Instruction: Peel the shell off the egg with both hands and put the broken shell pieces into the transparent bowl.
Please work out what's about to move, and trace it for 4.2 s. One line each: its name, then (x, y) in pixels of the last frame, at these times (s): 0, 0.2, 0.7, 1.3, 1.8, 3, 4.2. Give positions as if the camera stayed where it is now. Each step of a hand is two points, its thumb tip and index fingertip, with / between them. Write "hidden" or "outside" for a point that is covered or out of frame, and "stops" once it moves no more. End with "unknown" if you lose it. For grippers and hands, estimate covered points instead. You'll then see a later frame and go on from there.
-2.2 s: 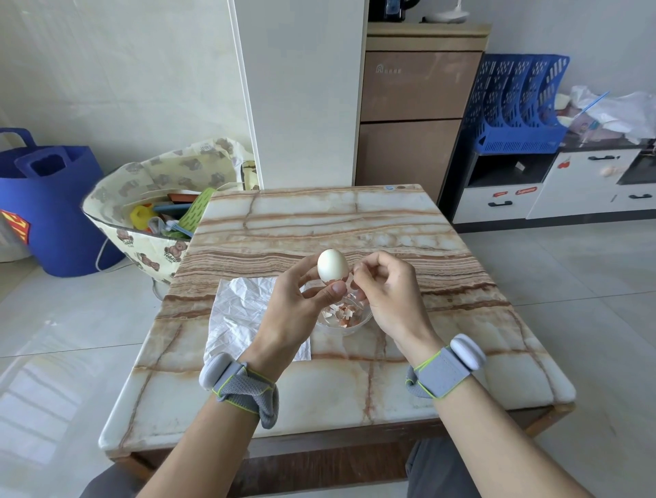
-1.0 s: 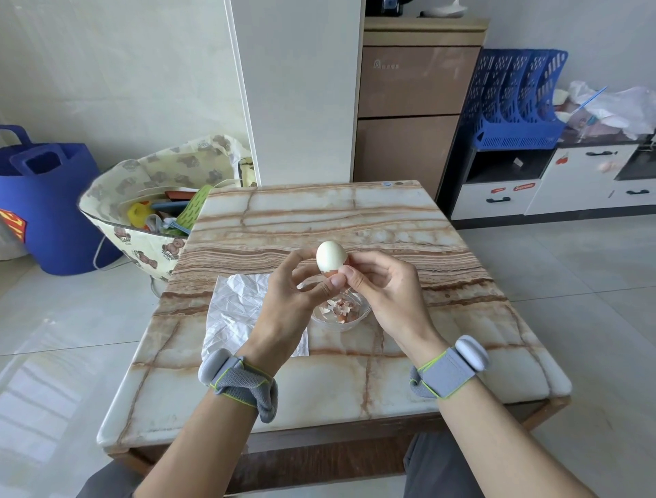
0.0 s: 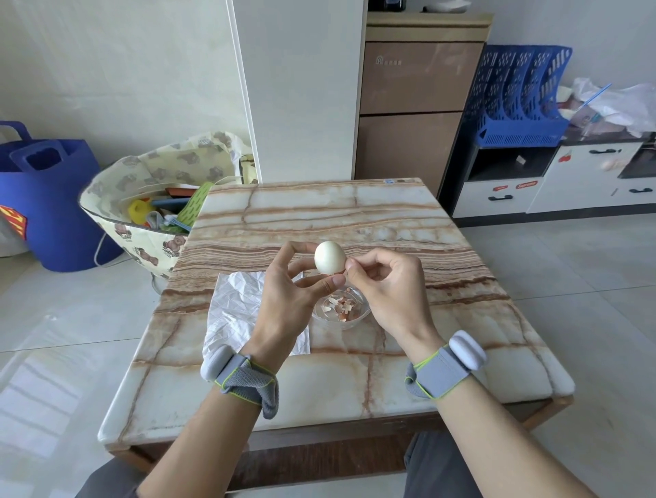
left hand: (346, 280)/(323, 254) (345, 280)/(323, 253) (341, 277)/(325, 252) (336, 274)/(330, 252) (334, 274)/(332, 255) (340, 279)/(333, 259) (341, 281)/(338, 263)
right hand: (346, 263)/(347, 272) (346, 264)/(346, 272) (351, 262)/(351, 269) (360, 262)/(361, 267) (356, 273)/(357, 270) (354, 259)/(353, 266) (344, 266)/(343, 261)

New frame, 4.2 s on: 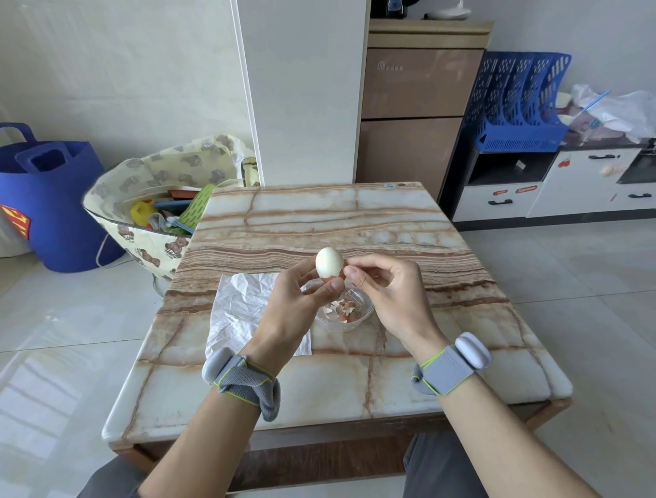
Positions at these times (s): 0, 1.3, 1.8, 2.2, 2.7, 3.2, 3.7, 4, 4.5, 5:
left hand: (342, 283)/(339, 266) (343, 283)/(328, 262) (348, 284)/(326, 264) (347, 286)/(326, 265) (344, 288)/(329, 264) stops
right hand: (345, 268)/(345, 264) (349, 267)/(348, 269) (345, 268)/(344, 272) (345, 270)/(344, 273) (348, 269)/(345, 271) (358, 264)/(357, 268) (360, 266)/(358, 270) (358, 270)/(358, 272) (356, 276)/(355, 275) (346, 268)/(343, 258)

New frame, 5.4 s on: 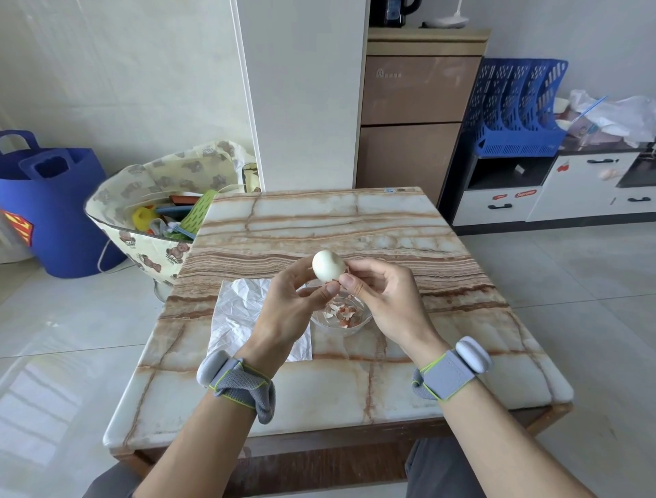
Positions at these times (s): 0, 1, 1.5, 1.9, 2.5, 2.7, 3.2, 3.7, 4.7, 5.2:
left hand: (339, 286)/(332, 264) (339, 282)/(324, 264) (337, 283)/(324, 263) (339, 285)/(323, 263) (336, 283)/(323, 265) (333, 282)/(319, 263) (331, 280)/(317, 262) (340, 287)/(325, 266) stops
right hand: (340, 274)/(339, 265) (349, 275)/(353, 279) (352, 283)/(353, 282) (352, 272)/(352, 274) (347, 284)/(345, 281) (351, 284)/(350, 284) (363, 289)/(348, 284) (343, 268)/(343, 274) (348, 269)/(345, 281) (352, 265)/(345, 275)

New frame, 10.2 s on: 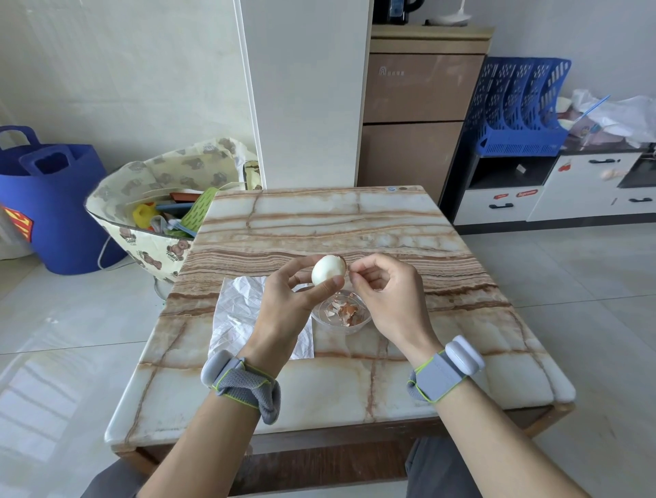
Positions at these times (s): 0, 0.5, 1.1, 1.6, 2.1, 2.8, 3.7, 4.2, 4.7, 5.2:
left hand: (345, 281)/(332, 263) (343, 284)/(328, 263) (344, 285)/(329, 263) (343, 286)/(329, 261) (342, 276)/(333, 262) (350, 289)/(336, 267) (347, 287)/(333, 269) (352, 294)/(333, 267) (354, 290)/(337, 267) (355, 290)/(337, 269)
right hand: (354, 276)/(350, 273) (350, 273)/(345, 272) (354, 275)/(354, 276) (355, 270)/(356, 272) (357, 269)/(361, 283) (351, 267)/(348, 270) (359, 274)/(353, 270) (351, 268)/(348, 271) (355, 268)/(354, 275) (355, 268)/(356, 274)

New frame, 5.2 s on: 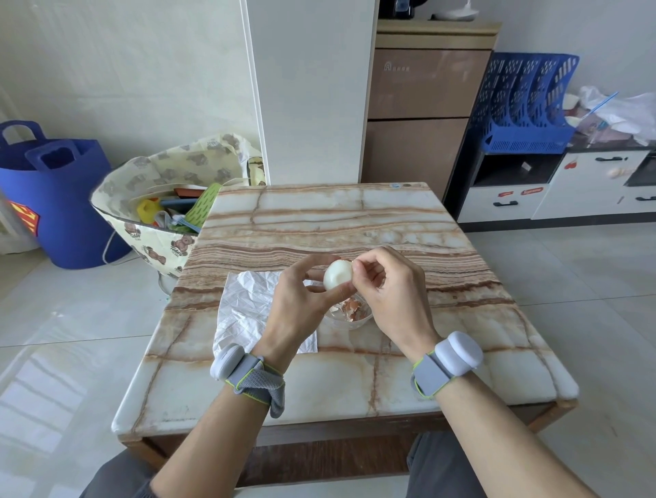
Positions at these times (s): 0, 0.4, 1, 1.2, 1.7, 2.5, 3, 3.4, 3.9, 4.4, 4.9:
left hand: (359, 285)/(342, 264) (358, 281)/(342, 263) (352, 277)/(338, 262) (350, 275)/(337, 261) (341, 268)/(334, 256) (341, 269)/(337, 256) (355, 282)/(339, 263) (355, 282)/(340, 263) (350, 277)/(340, 259) stops
right hand: (359, 263)/(360, 269) (359, 262)/(360, 268) (370, 255)/(369, 263) (367, 264)/(365, 269) (364, 275)/(357, 272) (352, 261)/(352, 258) (355, 263)/(354, 268) (356, 264)/(358, 268) (364, 270)/(358, 266) (354, 267)/(353, 267) (357, 263)/(357, 265)

